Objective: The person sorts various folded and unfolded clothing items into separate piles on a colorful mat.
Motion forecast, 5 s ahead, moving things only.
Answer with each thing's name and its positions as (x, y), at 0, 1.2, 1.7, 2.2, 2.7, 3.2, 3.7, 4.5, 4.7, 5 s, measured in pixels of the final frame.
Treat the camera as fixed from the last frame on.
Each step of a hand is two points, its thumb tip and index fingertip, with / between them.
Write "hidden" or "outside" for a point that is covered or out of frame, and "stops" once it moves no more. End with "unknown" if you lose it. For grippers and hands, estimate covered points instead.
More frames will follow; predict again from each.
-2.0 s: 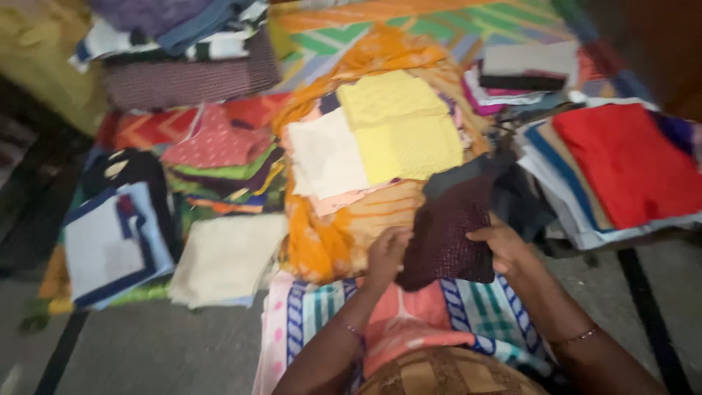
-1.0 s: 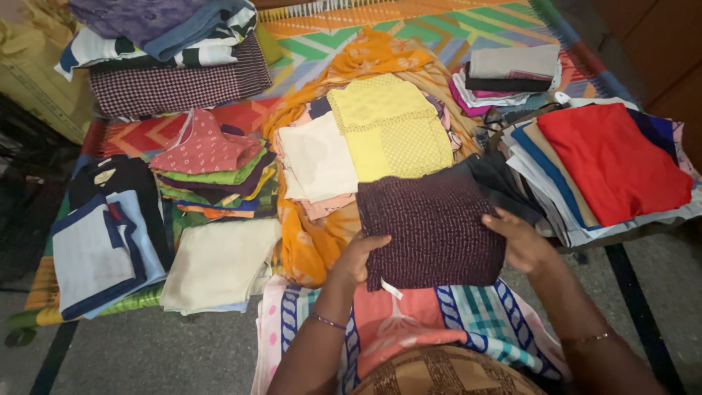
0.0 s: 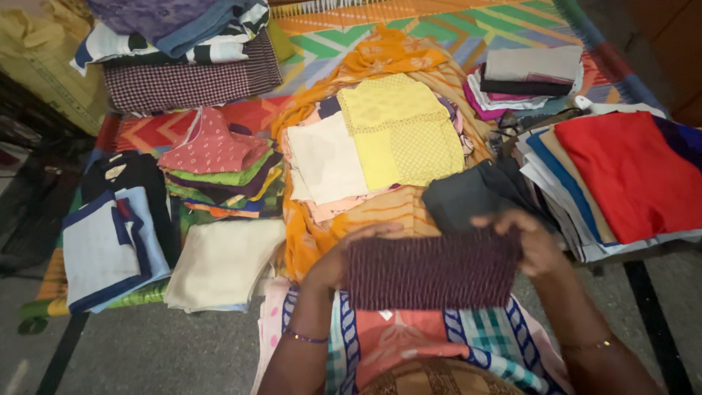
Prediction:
dark maroon textured garment: (431, 270) (391, 237) (373, 241) stops
yellow patterned garment: (401, 131) (401, 131) (401, 131) (390, 108) (397, 243) (394, 249) (425, 271) (416, 272) (418, 274) (444, 261)
left hand: (369, 232)/(392, 229) (356, 231)/(341, 215) (369, 235)/(362, 216) (371, 234)/(360, 213) (357, 234)/(363, 227) (350, 234)/(349, 222) (379, 308)/(402, 283) (370, 245)/(375, 254) (393, 255)/(398, 263) (458, 303)/(450, 285)
right hand: (528, 240)/(503, 231) (384, 192)/(389, 172) (372, 176)/(375, 155) (422, 116)/(408, 118) (412, 307)/(399, 303) (447, 297)/(440, 277) (478, 251)/(470, 256) (414, 282)/(420, 247) (418, 291)/(420, 260) (442, 277)/(447, 266)

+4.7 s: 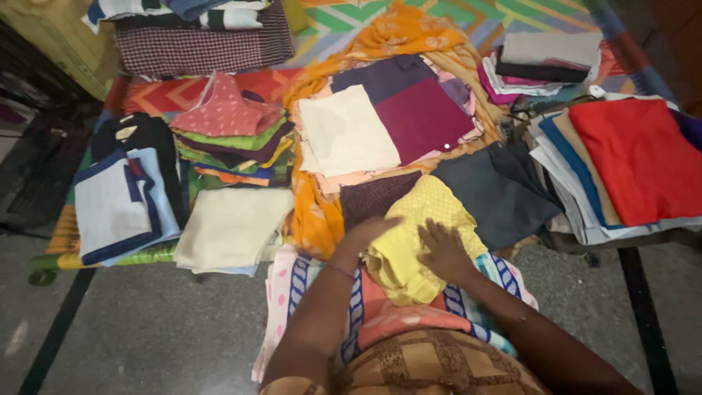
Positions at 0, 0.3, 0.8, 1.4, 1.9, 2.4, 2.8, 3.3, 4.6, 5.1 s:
yellow patterned garment: (421, 237) (448, 225) (487, 211) (394, 208) stops
cream top with zigzag embroidery: (346, 132) (346, 132) (346, 132) (346, 132) (346, 132) (351, 127) (345, 108) (402, 202) (442, 117) (419, 218)
left hand: (397, 218)/(402, 227) (459, 263)/(452, 247) (347, 208)/(344, 215) (360, 215)/(342, 211) (343, 164)/(326, 160) (333, 153)/(333, 156) (393, 112)/(384, 88) (442, 264)/(467, 238) outside (342, 271)/(355, 264)
right hand: (419, 255)/(423, 226) (444, 241)/(449, 232) (506, 198)/(502, 193) (365, 226)/(373, 222) (395, 226)/(395, 203) (393, 225)/(392, 203) (419, 193)/(426, 163) (471, 235)/(455, 221) outside (526, 230)/(502, 222)

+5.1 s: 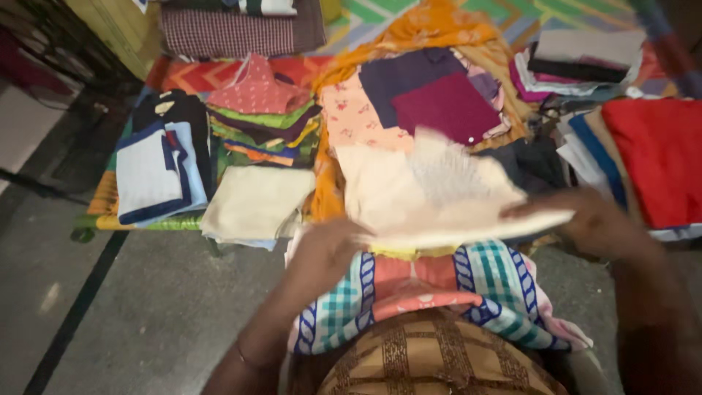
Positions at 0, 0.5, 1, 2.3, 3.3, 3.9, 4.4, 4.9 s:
cream top with zigzag embroidery: (433, 197) (414, 239) (418, 236) (413, 220) (416, 235) (416, 238) stops
left hand: (358, 240)/(369, 234) (362, 319)/(363, 317) (353, 169)/(342, 164) (347, 150)/(354, 150) (447, 242)/(465, 215) (434, 264)/(450, 235) (431, 246)/(456, 219) (439, 259)/(451, 233)
right hand: (539, 218)/(516, 210) (501, 317)/(484, 314) (413, 279)/(395, 256) (406, 289)/(391, 288) (401, 295)/(391, 292) (405, 304)/(393, 289) (444, 329)/(423, 293) (451, 333)/(428, 297)

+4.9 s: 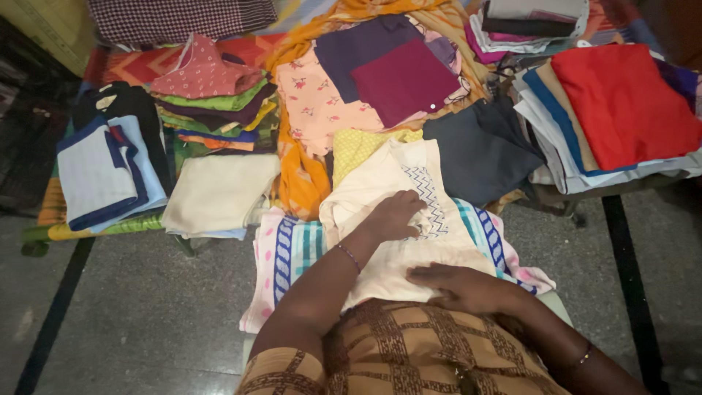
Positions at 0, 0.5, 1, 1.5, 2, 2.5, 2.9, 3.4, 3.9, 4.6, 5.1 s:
cream top with zigzag embroidery: (395, 219) (397, 220) (400, 222) (393, 214) (396, 202) (387, 193) (390, 189) (399, 208) (389, 203) (378, 180) (389, 178)
left hand: (414, 235)/(424, 208) (411, 183)/(413, 179) (394, 263)/(399, 252) (361, 291)/(372, 266) (356, 248)/(352, 237) (350, 183)/(333, 184) (372, 181)/(358, 178) (408, 164)/(415, 154) (365, 165)/(365, 153) (349, 181)/(330, 160) (374, 190)/(347, 171)
right hand: (431, 306)/(405, 273) (430, 304)/(409, 276) (433, 282)/(426, 281) (471, 245)/(451, 232) (470, 210)/(457, 206) (396, 181)/(389, 164) (396, 184)/(377, 155) (440, 202)/(425, 179) (408, 227)/(400, 213) (405, 193)/(410, 171) (421, 174)/(422, 173)

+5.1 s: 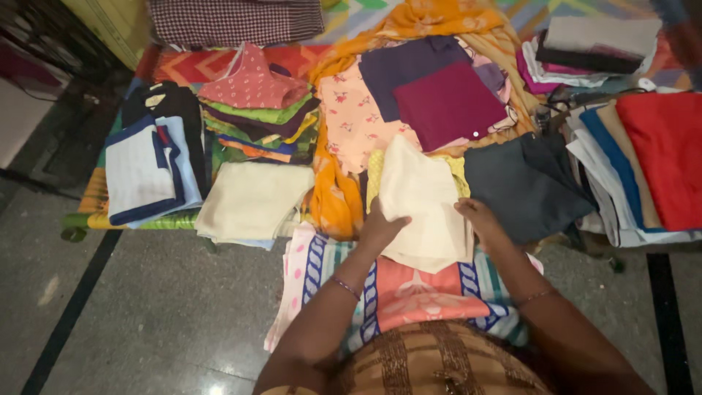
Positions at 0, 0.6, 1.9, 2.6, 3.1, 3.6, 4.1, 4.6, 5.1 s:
cream top with zigzag embroidery: (422, 206) (421, 206) (419, 186) (414, 207) (419, 202) stops
magenta garment with white button: (449, 105) (449, 105) (449, 105) (449, 105) (449, 105) (451, 102) (496, 83) (514, 106) (416, 208)
left hand: (408, 219)/(381, 196) (385, 173)/(385, 179) (387, 192)/(383, 178) (387, 207)/(358, 190) (416, 204)/(413, 182) (417, 203)/(410, 181) (415, 201)/(412, 182) (366, 178)/(380, 174) (377, 184)/(375, 178)
right hand: (456, 205)/(456, 203) (457, 185)/(465, 187) (450, 199)/(452, 192) (444, 224)/(458, 205) (423, 149)/(435, 132) (405, 133)/(424, 102) (508, 101)/(497, 89) (544, 101)/(521, 74) (418, 257)/(398, 238)

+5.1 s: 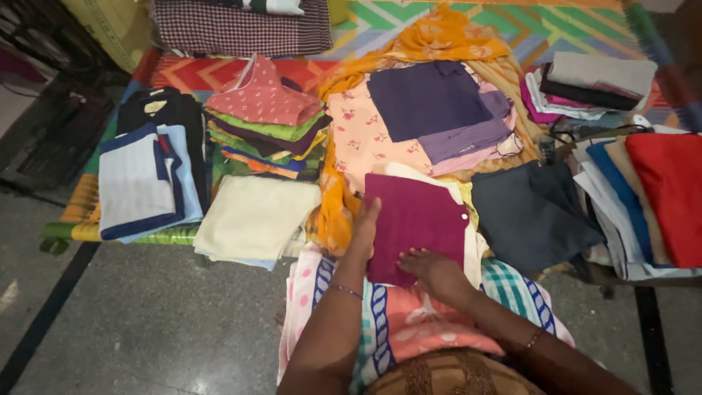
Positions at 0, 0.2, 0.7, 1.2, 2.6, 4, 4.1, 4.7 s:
navy purple garment: (428, 100) (428, 100) (428, 100) (428, 100) (452, 75) (488, 204) (469, 178) (411, 220)
left hand: (378, 202)/(375, 196) (383, 208)/(375, 189) (388, 200)/(380, 181) (407, 225)/(398, 198) (410, 202)/(409, 189) (401, 185)/(403, 157) (390, 169)/(386, 133) (377, 245)/(357, 211)
right hand: (420, 280)/(400, 260) (425, 258)/(408, 240) (431, 273)/(412, 253) (417, 291)/(407, 258) (485, 49)/(486, 29) (623, 240)/(582, 217) (582, 230)/(557, 212) (433, 233)/(442, 212)

